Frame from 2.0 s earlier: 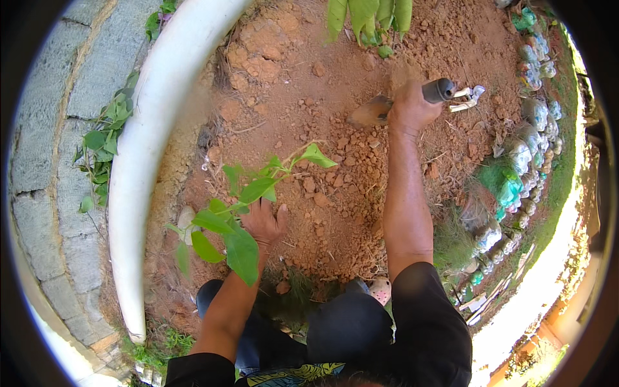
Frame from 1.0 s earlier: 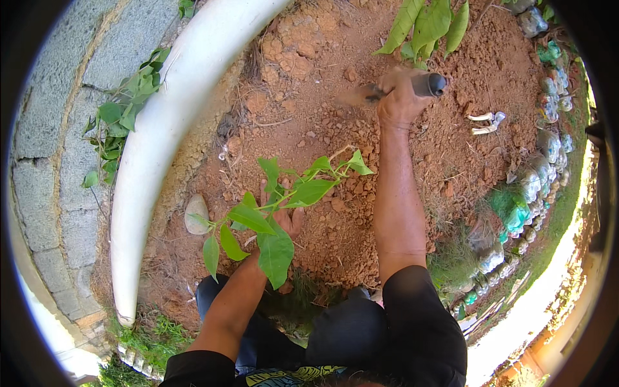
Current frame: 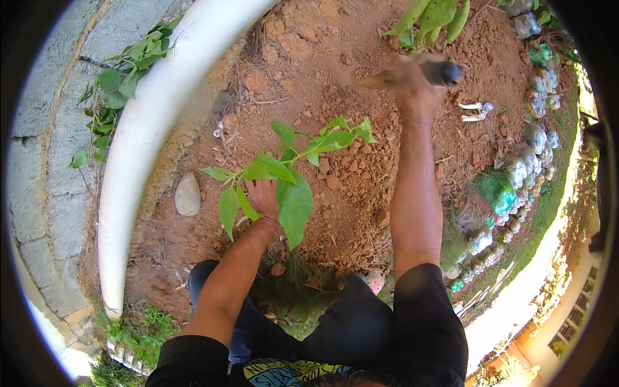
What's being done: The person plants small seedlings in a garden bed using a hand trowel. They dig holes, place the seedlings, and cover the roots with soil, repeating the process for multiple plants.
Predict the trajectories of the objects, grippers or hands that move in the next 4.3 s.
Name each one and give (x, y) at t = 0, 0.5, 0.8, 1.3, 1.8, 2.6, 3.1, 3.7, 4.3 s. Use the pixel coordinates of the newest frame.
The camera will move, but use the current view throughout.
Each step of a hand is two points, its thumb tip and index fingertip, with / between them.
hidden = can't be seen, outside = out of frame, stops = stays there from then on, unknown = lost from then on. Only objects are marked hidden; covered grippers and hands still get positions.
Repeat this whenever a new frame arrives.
metal hand trowel with dark handle: (401, 77) (354, 227) (275, 248) (279, 208) (325, 214) (333, 182) (363, 204) (381, 221) (368, 266)
left hand: (291, 181)/(275, 159) (284, 192)/(269, 164) (244, 186)/(236, 165) (237, 196)/(239, 182) (263, 196)/(251, 170) (271, 192)/(275, 173) (298, 210)/(309, 196) (334, 270)/(348, 262) (312, 226)/(318, 214)
right hand: (399, 64)/(409, 66) (354, 231)/(358, 221) (265, 273)/(265, 260) (287, 244)/(273, 235) (334, 255)/(319, 230) (343, 225)/(339, 216) (385, 228)/(374, 217) (401, 246)/(391, 234) (401, 284)/(391, 261)

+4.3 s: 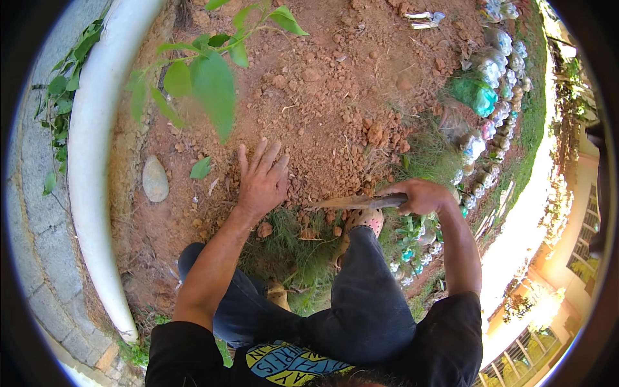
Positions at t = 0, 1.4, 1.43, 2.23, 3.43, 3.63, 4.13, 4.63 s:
metal hand trowel with dark handle: (360, 202) (374, 135) (376, 137) (408, 96) (362, 70) (369, 78) (346, 42) (328, 43)
left hand: (286, 173)/(289, 158) (285, 109)/(277, 84) (285, 110)/(278, 86) (324, 107)/(328, 98) (307, 105)/(262, 75) (298, 103)/(261, 74) (281, 89)/(261, 60) (265, 77)/(248, 56)
right hand: (401, 212)/(383, 191) (424, 149)/(406, 128) (426, 154)/(408, 133) (428, 144)/(429, 118) (379, 125)/(383, 96) (383, 119)/(384, 92) (384, 70)/(364, 49) (367, 51)/(341, 38)

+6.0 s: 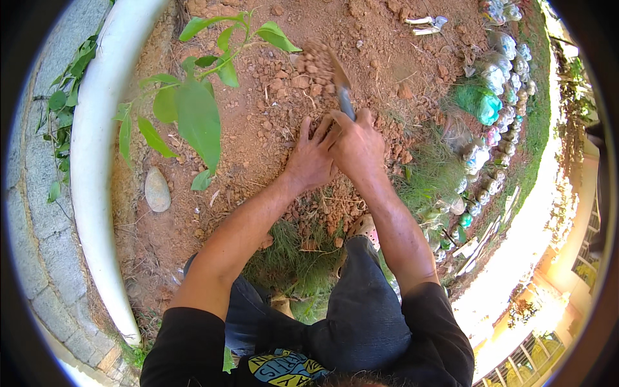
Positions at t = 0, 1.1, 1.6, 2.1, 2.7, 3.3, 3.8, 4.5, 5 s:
metal hand trowel with dark handle: (342, 89) (367, 130) (342, 105) (396, 109) (387, 107) (408, 103) (371, 137) (417, 104) (385, 128)
left hand: (342, 159)/(348, 132) (297, 144)/(279, 115) (290, 126)/(288, 109) (262, 139)/(265, 134) (320, 87)/(314, 83) (338, 111)/(334, 104) (339, 116)/(338, 117) (393, 205)/(394, 194) (339, 131)/(334, 117)
right hand: (341, 134)/(337, 119) (364, 185)/(364, 152) (337, 163)/(337, 137) (399, 159)/(409, 127) (393, 154)/(401, 124) (413, 151)/(422, 121) (381, 186)/(385, 149) (432, 163)/(442, 130) (405, 178)/(408, 147)

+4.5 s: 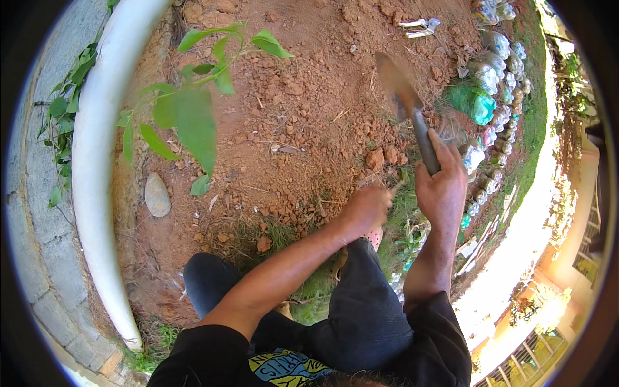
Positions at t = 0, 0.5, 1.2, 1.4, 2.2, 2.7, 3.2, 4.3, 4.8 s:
metal hand trowel with dark handle: (410, 106) (379, 131) (440, 133) (371, 148) (375, 169) (333, 166) (308, 156) (324, 179) (302, 133)
left hand: (389, 207)/(390, 196) (335, 134)/(330, 121) (343, 153)/(349, 148) (348, 144)/(350, 145) (316, 172)/(304, 140) (302, 149)/(282, 127) (269, 147)/(250, 123) (286, 158)/(277, 129) (256, 105)/(244, 88)
right hand: (427, 165)/(435, 132) (401, 180)/(402, 150) (413, 186)/(433, 158) (389, 195)/(394, 161) (401, 214)/(399, 180) (357, 203)/(350, 169) (348, 204)/(335, 170) (343, 220)/(341, 189) (321, 174)/(313, 141)

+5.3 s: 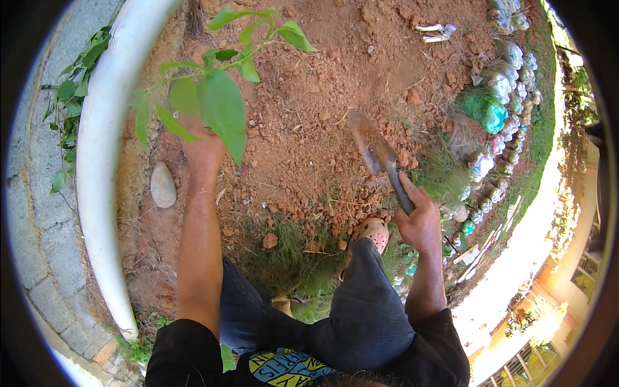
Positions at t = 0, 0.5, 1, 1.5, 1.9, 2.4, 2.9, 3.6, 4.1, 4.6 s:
metal hand trowel with dark handle: (382, 157) (361, 175) (334, 178) (304, 162) (313, 134) (361, 168) (345, 178) (370, 128) (366, 92) (384, 149)
long pale branching root: hidden hidden hidden hidden hidden (305, 164) (308, 163) (326, 130) (320, 140) (315, 149)
left hand: (222, 119)/(210, 114) (284, 150)/(279, 123) (272, 148)/(268, 116) (271, 142)/(271, 113) (267, 123)/(260, 98) (294, 169)/(282, 131) (290, 159)/(286, 128) (307, 136)/(308, 125) (339, 126)/(337, 122) (315, 148)/(314, 146)
right hand: (400, 212)/(401, 177) (381, 217)/(379, 186) (360, 223)/(354, 190) (330, 201)/(321, 165) (342, 189)/(329, 150) (385, 211)/(380, 177) (369, 218)/(362, 185) (386, 178)/(386, 141) (385, 145)/(386, 110) (385, 196)/(394, 167)

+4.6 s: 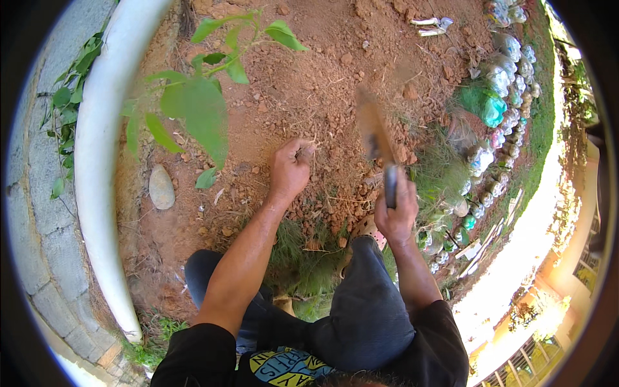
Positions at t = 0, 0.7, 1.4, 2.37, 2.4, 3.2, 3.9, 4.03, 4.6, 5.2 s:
metal hand trowel with dark handle: (381, 145) (346, 187) (365, 171) (443, 144) (442, 143) (399, 158) (416, 152) (431, 151) (485, 159) (477, 166)
long pale branching root: (312, 147) (282, 178) (237, 199) (346, 199) (346, 199) (356, 175) (333, 212) (326, 215) (406, 194) (421, 261)
left hand: (312, 145)/(311, 144) (265, 179)/(266, 178) (132, 211)/(138, 206) (327, 160)/(324, 155) (330, 160)/(326, 159) (335, 191)/(329, 193) (291, 252)/(285, 249) (263, 270)/(259, 268) (376, 212)/(371, 199) (410, 265)/(407, 263)
right hand: (383, 193)/(392, 163) (370, 222)/(368, 192) (378, 217)/(386, 185) (432, 209)/(454, 178) (429, 205)/(452, 174) (408, 195)/(424, 173) (409, 203)/(425, 180) (421, 199)/(438, 178) (455, 208)/(477, 192) (453, 215)/(474, 199)

